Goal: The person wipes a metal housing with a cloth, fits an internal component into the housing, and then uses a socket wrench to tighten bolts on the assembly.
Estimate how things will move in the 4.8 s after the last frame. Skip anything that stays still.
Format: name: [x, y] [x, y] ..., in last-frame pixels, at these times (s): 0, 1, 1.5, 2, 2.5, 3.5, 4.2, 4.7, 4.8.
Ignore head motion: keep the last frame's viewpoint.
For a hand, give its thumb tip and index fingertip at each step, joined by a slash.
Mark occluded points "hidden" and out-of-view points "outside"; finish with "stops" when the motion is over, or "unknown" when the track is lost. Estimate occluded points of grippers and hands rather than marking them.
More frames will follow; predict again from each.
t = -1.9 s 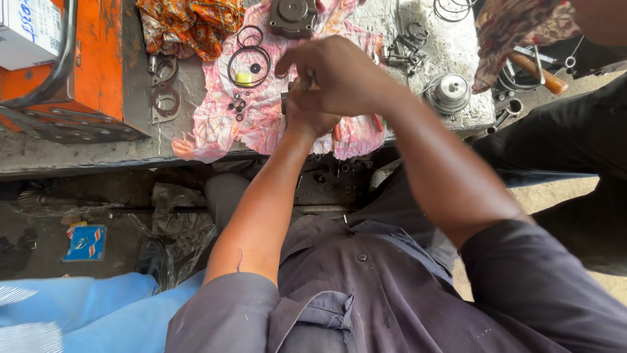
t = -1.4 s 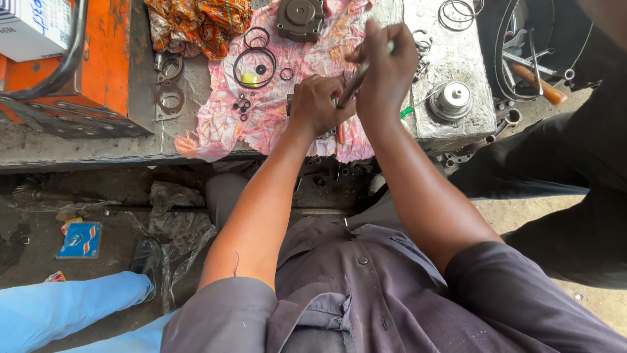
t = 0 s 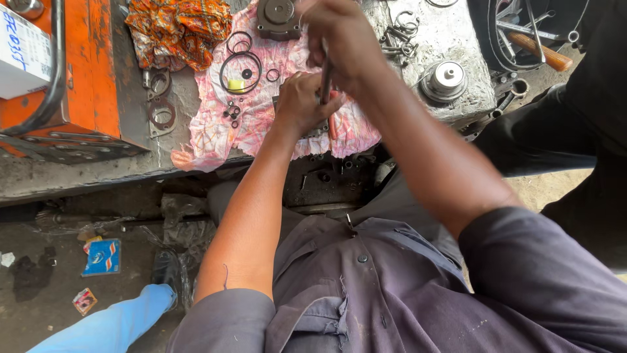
L-shaped metal socket wrench: [326, 71] [322, 66] [326, 74] [316, 81] [315, 66] [330, 92] [327, 89] [330, 90] [333, 86]
left hand: [342, 98]/[325, 100] [333, 99]/[324, 94] [338, 101]/[330, 92] [320, 134]/[293, 89] [328, 115]/[312, 86] [317, 133]/[313, 78] [321, 133]/[311, 81] [321, 131]/[302, 82] [321, 132]/[307, 79]
right hand: [307, 21]/[304, 29] [289, 32]/[295, 39] [300, 39]/[325, 64] [314, 102]/[309, 85] [285, 76]/[317, 68] [289, 45]/[322, 64] [299, 86]/[329, 77] [315, 98]/[329, 89] [331, 96]/[321, 87]

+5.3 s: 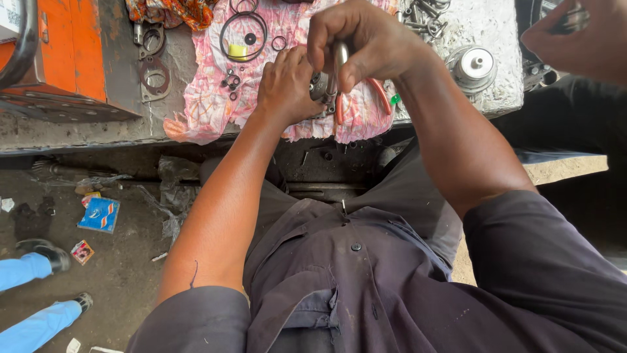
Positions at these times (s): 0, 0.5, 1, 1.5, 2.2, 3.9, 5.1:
L-shaped metal socket wrench: [339, 67] [331, 64] [323, 60] [317, 48] [329, 61] hidden hidden
left hand: [320, 110]/[308, 57] [328, 111]/[306, 65] [328, 106]/[305, 68] [331, 103]/[304, 71] [321, 100]/[306, 51] [329, 100]/[307, 51] [327, 103]/[305, 55]
right hand: [348, 95]/[320, 69] [342, 96]/[322, 73] [319, 87]/[313, 59] [289, 64]/[305, 42] [332, 23]/[332, 18] unknown

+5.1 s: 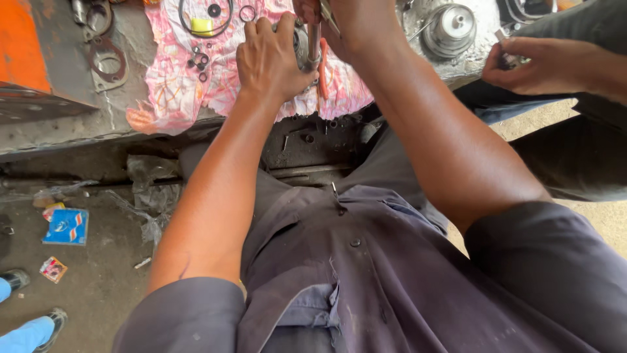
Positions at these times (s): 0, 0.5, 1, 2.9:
left hand: [313, 74]/[284, 19] [316, 9]/[312, 2] [315, 0]/outside [278, 3]/[274, 1]

